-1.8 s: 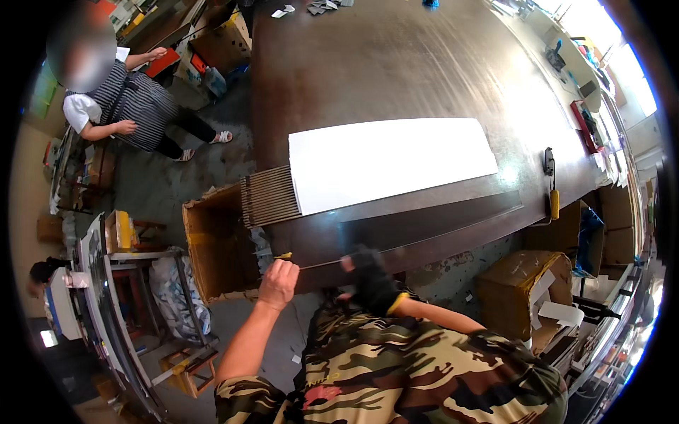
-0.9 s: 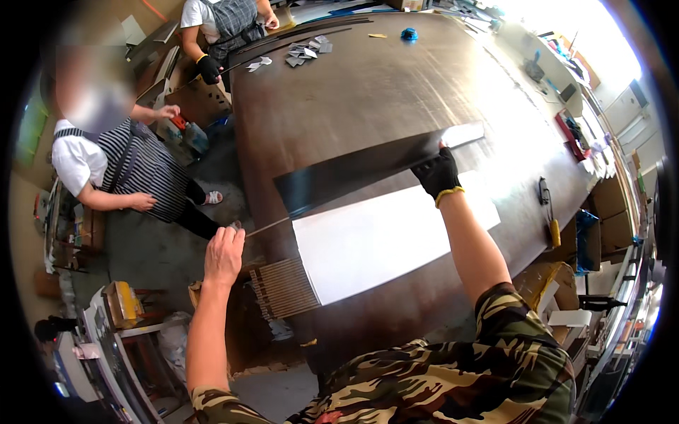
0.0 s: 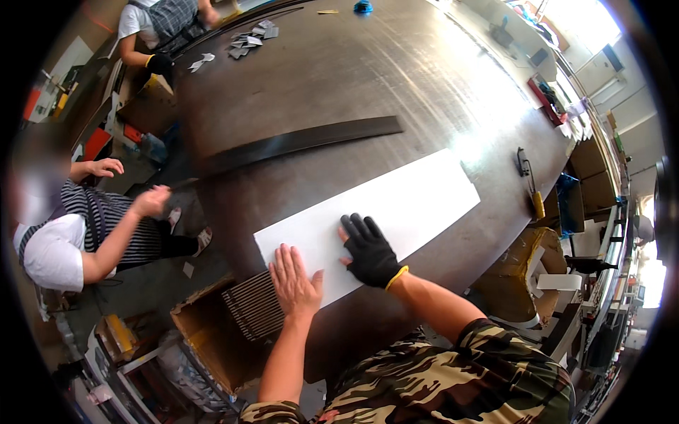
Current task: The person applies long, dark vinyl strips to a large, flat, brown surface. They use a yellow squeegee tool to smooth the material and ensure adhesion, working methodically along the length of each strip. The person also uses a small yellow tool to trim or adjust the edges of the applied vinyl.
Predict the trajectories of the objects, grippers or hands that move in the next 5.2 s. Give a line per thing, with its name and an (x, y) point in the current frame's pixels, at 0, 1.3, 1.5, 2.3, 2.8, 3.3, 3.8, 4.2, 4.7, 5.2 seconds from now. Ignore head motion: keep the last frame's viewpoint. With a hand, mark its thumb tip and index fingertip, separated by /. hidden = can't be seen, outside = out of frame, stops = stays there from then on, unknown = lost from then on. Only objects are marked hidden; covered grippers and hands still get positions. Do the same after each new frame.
long dark strip with rod: hidden hidden hidden (375, 270) (394, 296) (413, 291) (412, 291) (412, 291) (406, 274) (376, 261)
white backing paper: hidden hidden hidden (380, 253) (401, 278) (420, 275) (418, 274) (418, 274) (468, 228) (564, 282)
left hand: (324, 270)/(291, 248) (254, 269)/(253, 246) (201, 324)/(202, 319) (250, 349)/(257, 353) (295, 348)/(287, 344) (336, 346)/(333, 347) (333, 346)/(330, 346) (331, 346)/(330, 347) (320, 352)/(318, 352) (298, 359)/(296, 358)
right hand: (345, 260)/(344, 228) (291, 297)/(285, 266) (258, 321)/(247, 290) (408, 240)/(389, 246) (341, 329)/(346, 311) (351, 335)/(353, 322) (353, 323)/(356, 321) (349, 329)/(351, 327) (509, 220)/(508, 222) (586, 290)/(586, 291)

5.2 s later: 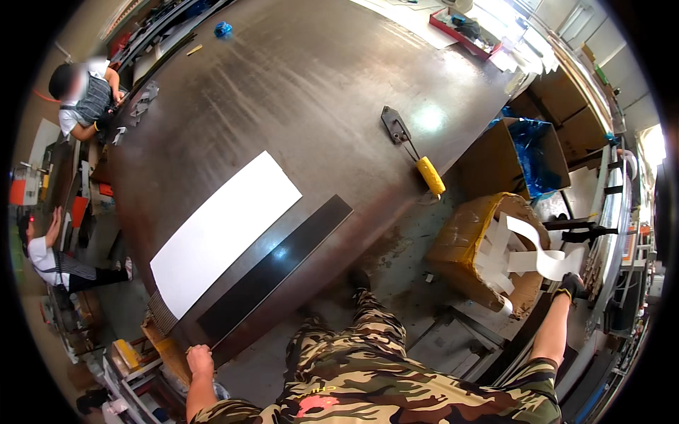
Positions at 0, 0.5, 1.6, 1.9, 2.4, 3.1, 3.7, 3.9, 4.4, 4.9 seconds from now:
long dark strip with rod: (278, 265) (271, 271) (236, 307) (243, 293) (248, 294) (252, 292) (257, 286) stops
yellow-handled smoothing iron: (413, 152) (407, 147) (268, 330) (269, 331) (304, 289) (219, 354) (283, 300) (242, 341) (257, 331) (362, 238)
left hand: (209, 353)/(207, 353) (212, 358)/(205, 352) (202, 351)/(193, 346) (213, 349)/(210, 347) (209, 352)/(207, 351) (212, 347)/(209, 346) stops
right hand: (574, 269)/(575, 269) (417, 161)/(431, 158) (308, 335)/(318, 329) (298, 342)/(313, 329) (333, 300)/(346, 288) (253, 357)/(264, 346) (319, 312)/(319, 303) (272, 346)/(279, 336) (294, 335)/(297, 330) (384, 253)/(383, 250)

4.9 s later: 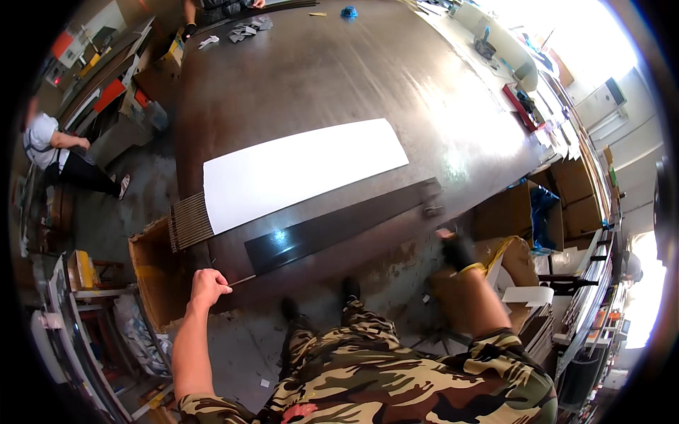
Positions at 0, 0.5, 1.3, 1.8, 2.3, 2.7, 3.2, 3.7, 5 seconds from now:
long dark strip with rod: (344, 224) (348, 225) (341, 225) (324, 224) (334, 226) (290, 111) (270, 116) (271, 109) (271, 109)
yellow-handled smoothing iron: (436, 214) (412, 218) (469, 168) stops
left hand: (228, 291)/(222, 285) (226, 295)/(218, 288) (228, 293)/(226, 289) (229, 288)/(228, 287) (209, 287)/(206, 284) (163, 169)/(168, 162) (175, 179)/(178, 175) (166, 249)/(172, 257) (213, 294)/(208, 293)
right hand: (444, 234)/(440, 233) (420, 238)/(423, 241) (373, 195)/(386, 172) (231, 260)/(230, 237) (388, 205)/(375, 211) (342, 84)/(328, 89) (362, 138)/(379, 123) (225, 280)/(221, 244) (283, 261)/(292, 249)

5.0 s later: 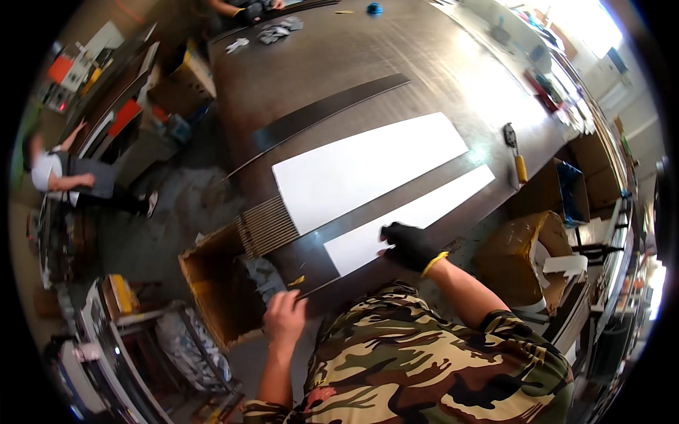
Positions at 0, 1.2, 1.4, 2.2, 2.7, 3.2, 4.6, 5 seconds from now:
long dark strip with rod: (408, 223) (380, 235) (421, 212) (398, 216) (418, 211) stops
white backing paper: (416, 214) (412, 202) (526, 183) (568, 262) stops
yellow-handled smoothing iron: (516, 153) (516, 153) (516, 153) (516, 153) (503, 187) (392, 266) (381, 275) (510, 175)
left hand: (303, 299)/(298, 298) (323, 284)/(324, 285) (318, 287)/(317, 287) (296, 303)/(292, 297) (304, 295)/(304, 294) (304, 295)/(304, 294) (303, 295)/(299, 290) (301, 300)/(295, 294)
right hand: (379, 254)/(386, 240) (435, 191)/(436, 193) (565, 206)/(566, 204) (530, 190)/(538, 185) (501, 215)/(507, 209) (410, 286)/(414, 270) (408, 287)/(407, 279) (510, 187)/(513, 192)

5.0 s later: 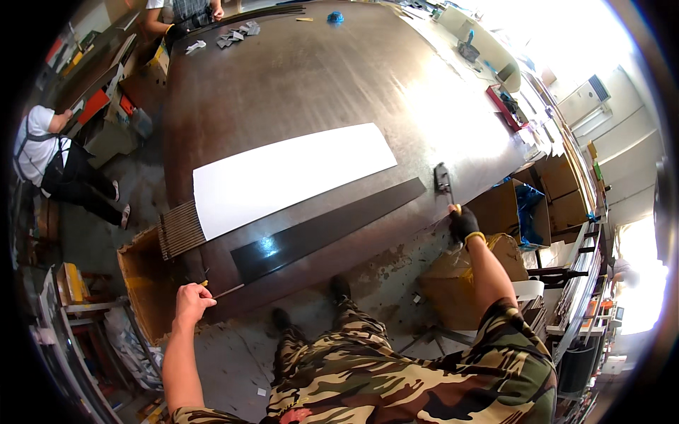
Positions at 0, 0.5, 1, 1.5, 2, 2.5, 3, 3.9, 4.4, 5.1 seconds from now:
long dark strip with rod: (329, 228) (329, 225) (330, 226) (328, 230) (323, 226) (331, 228) (275, 106) (260, 105) stops
long dark strip with rod: hidden hidden hidden hidden hidden hidden hidden hidden (289, 205) (315, 237)
white backing paper: hidden hidden hidden hidden hidden hidden hidden hidden (282, 196) (310, 232)
yellow-handled smoothing iron: (448, 194) (265, 296) (461, 176) (467, 169) stops
left hand: (213, 304)/(207, 298) (213, 305)/(206, 298) (209, 303)/(205, 300) (211, 306)/(211, 306) (220, 291)/(217, 294) (210, 300)/(208, 302) (154, 162)/(156, 158) (172, 257)/(181, 266) (174, 273)/(181, 287) (230, 299)/(226, 298)
right hand: (449, 206)/(452, 213) (292, 312)/(295, 297) (455, 187)/(469, 180) (369, 223)/(392, 195) (227, 324)/(220, 289) (377, 220)/(371, 220) (308, 87)/(295, 93) (209, 285)/(201, 253) (307, 202)/(295, 219) (254, 286)/(253, 272)

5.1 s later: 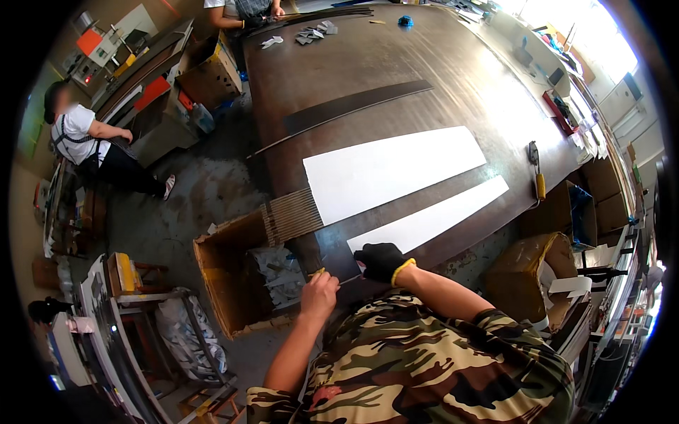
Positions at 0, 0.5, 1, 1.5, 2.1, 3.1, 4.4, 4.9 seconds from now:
long dark strip with rod: (426, 227) (426, 227) (392, 238) (396, 225) (408, 221) (426, 223) (419, 217) (421, 216)
white backing paper: (432, 220) (428, 223) (447, 204) (578, 279) (571, 284) stops
yellow-handled smoothing iron: (537, 171) (537, 171) (537, 171) (537, 171) (535, 169) (481, 230) (506, 217) (501, 214)
left hand: (337, 287)/(334, 286) (339, 283)/(335, 284) (329, 289)/(324, 288) (305, 292)/(303, 286) (314, 296)/(308, 283) (313, 291)/(313, 290) (311, 292)/(306, 287) (313, 291)/(307, 286)
right hand: (364, 273)/(364, 260) (366, 263)/(369, 261) (473, 216)/(475, 213) (579, 308)/(581, 308) (524, 184)/(532, 188) (484, 255)/(488, 253) (500, 238)/(499, 239) (494, 236)/(496, 239)

